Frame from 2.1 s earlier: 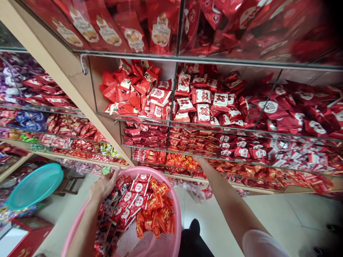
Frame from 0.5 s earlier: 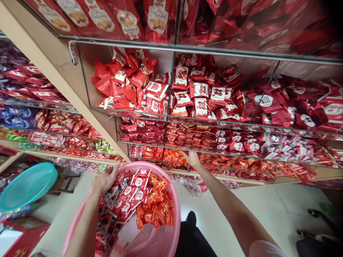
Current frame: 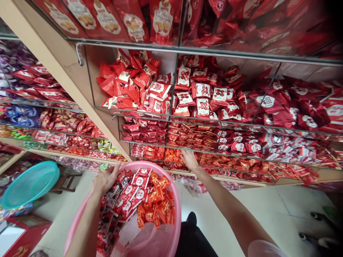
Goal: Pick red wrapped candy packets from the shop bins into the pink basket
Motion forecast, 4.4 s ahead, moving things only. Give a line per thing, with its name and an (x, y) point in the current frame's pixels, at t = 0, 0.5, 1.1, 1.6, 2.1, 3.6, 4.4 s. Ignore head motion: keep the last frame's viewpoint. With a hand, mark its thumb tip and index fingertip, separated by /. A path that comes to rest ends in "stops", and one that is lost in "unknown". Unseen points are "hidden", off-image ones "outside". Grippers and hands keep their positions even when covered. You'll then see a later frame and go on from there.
pink plastic basket: (129, 217) (134, 216) (135, 220) (132, 224) (132, 220) (131, 211) (135, 212)
left hand: (122, 163)/(116, 174) (129, 159)/(123, 168) (129, 160)/(123, 167) (125, 162)/(119, 169) (126, 160)/(120, 169) (126, 158)/(121, 167) (128, 157)/(123, 165)
right hand: (182, 156)/(179, 150) (183, 171)/(182, 158) (161, 205)/(152, 191) (158, 228)/(151, 208) unknown

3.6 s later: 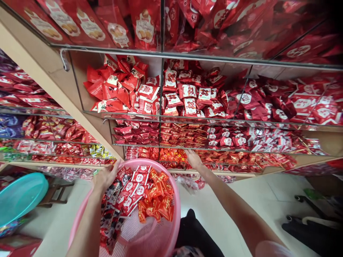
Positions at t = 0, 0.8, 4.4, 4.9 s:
pink plastic basket: (129, 214) (132, 215) (177, 213) (193, 206)
right hand: (190, 158)/(183, 149) (182, 166)/(180, 157) (220, 191)/(210, 172) (212, 167)/(197, 160)

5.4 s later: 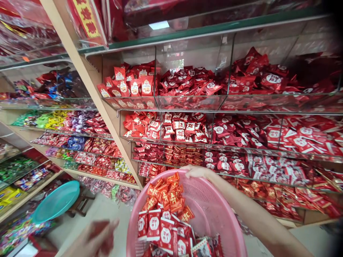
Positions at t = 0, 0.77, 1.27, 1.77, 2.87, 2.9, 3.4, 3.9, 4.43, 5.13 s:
pink plastic basket: (185, 225) (162, 197) (160, 188) (163, 188) (149, 188) (148, 188) (148, 189) (148, 189) (149, 189) (147, 194)
red and white candy packet: hidden hidden hidden hidden hidden hidden hidden (142, 129) (142, 146) (144, 161)
left hand: (124, 207)/(124, 221) (161, 153)/(164, 165) (157, 158)/(155, 165) unknown
right hand: (189, 178)/(179, 176) (183, 177)/(180, 168) unknown

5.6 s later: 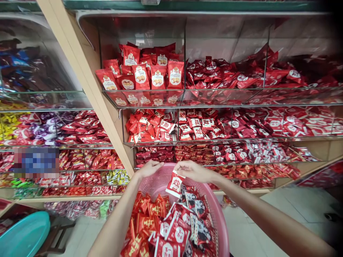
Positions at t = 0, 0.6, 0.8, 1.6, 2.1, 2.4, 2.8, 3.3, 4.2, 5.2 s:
pink plastic basket: (175, 216) (175, 218) (175, 218) (174, 205) (173, 206) (172, 207) (173, 206) (174, 208) (174, 215) (171, 207)
red and white candy packet: (175, 185) (172, 188) (171, 190) (166, 190) stops
red and white candy packet: (167, 126) (167, 126) (167, 126) (167, 126) (167, 126) (165, 126) (172, 131) (177, 157) (167, 189) (158, 185)
right hand: (177, 173)/(174, 175) (169, 178)/(167, 183) (171, 181)/(169, 186) (166, 127)/(164, 119) (168, 128)/(164, 123) (172, 128)/(166, 125) (175, 134)/(168, 128) (180, 155)/(172, 157) (163, 186)/(167, 185) (160, 133)/(164, 126)

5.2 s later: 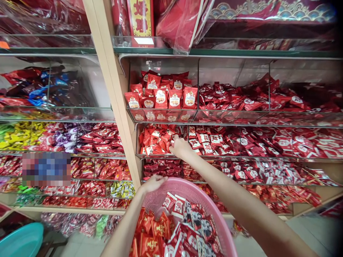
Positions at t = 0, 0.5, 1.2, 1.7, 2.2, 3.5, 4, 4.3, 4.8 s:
pink plastic basket: (181, 227) (180, 227) (179, 231) (181, 227) (180, 219) (178, 217) (174, 212) (172, 212) (172, 214)
red and white candy packet: (173, 145) (188, 176) (175, 199) (172, 209) stops
left hand: (169, 178)/(164, 186) (169, 177)/(165, 185) (170, 178)/(162, 185) (170, 177)/(163, 185) (167, 177)/(161, 185) (165, 175)/(160, 184) (162, 174)/(157, 182) stops
right hand: (171, 146)/(175, 140) (192, 171)/(181, 174) (176, 201)/(172, 193) (175, 167)/(171, 165) (168, 133)/(177, 126) (169, 124)/(165, 127) unknown

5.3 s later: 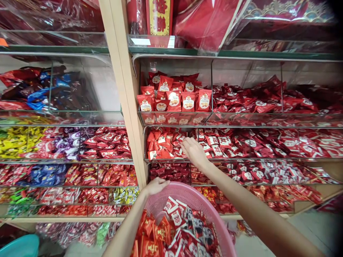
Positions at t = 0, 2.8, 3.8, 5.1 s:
pink plastic basket: (182, 228) (191, 225) (185, 228) (186, 223)
right hand: (182, 145)/(182, 147) (232, 218)/(230, 203) (185, 149)/(184, 149) (179, 154)/(179, 154)

